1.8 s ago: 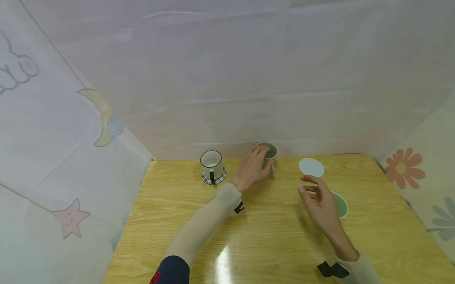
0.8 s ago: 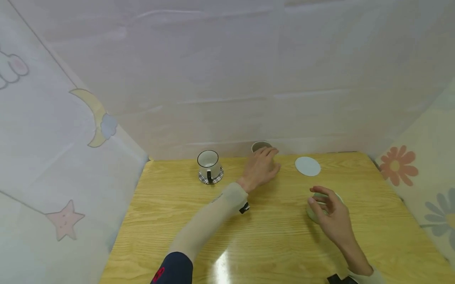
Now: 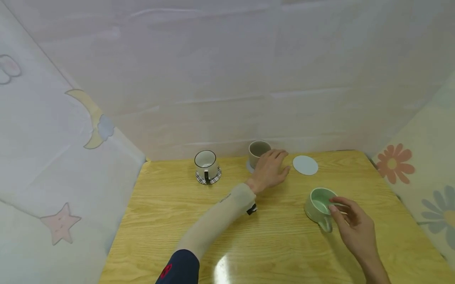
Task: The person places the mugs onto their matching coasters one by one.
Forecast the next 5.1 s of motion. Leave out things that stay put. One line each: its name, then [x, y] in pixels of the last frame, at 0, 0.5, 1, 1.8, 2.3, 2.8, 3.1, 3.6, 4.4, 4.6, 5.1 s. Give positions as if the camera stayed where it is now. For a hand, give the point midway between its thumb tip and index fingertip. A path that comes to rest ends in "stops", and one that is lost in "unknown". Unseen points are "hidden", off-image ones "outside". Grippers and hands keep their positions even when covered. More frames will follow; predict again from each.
left hand: [294, 160] [298, 160] [302, 163] [305, 162] [303, 161] [304, 164] [305, 166] [305, 168] [302, 172] stops
right hand: [338, 205] [342, 213] [343, 219] [334, 226] [335, 227] [333, 229] [333, 229] [331, 227] [326, 227] stops

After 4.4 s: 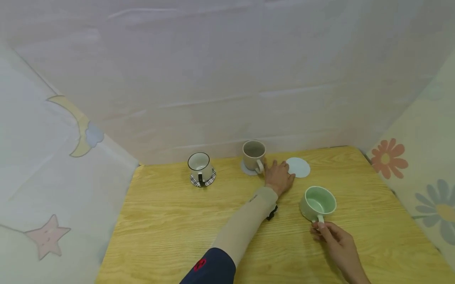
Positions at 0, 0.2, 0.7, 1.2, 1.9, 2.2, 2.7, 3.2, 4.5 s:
light green mug: [318, 204] [318, 205] [317, 207] [318, 210] [319, 208] [320, 204] [321, 199] [322, 191] [322, 176]
right hand: [322, 225] [322, 226] [323, 228] [325, 231] [329, 229] [331, 226] [333, 220] [336, 213] [336, 197]

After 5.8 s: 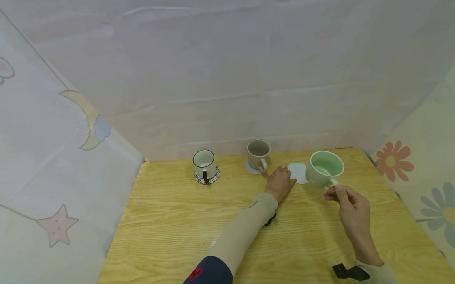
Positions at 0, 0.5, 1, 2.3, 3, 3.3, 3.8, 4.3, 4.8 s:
light green mug: [324, 170] [322, 169] [321, 168] [317, 165] [314, 165] [315, 164] [313, 163] [310, 162] [308, 163]
right hand: [338, 190] [336, 188] [335, 187] [331, 183] [328, 182] [327, 181] [325, 179] [322, 178] [320, 177]

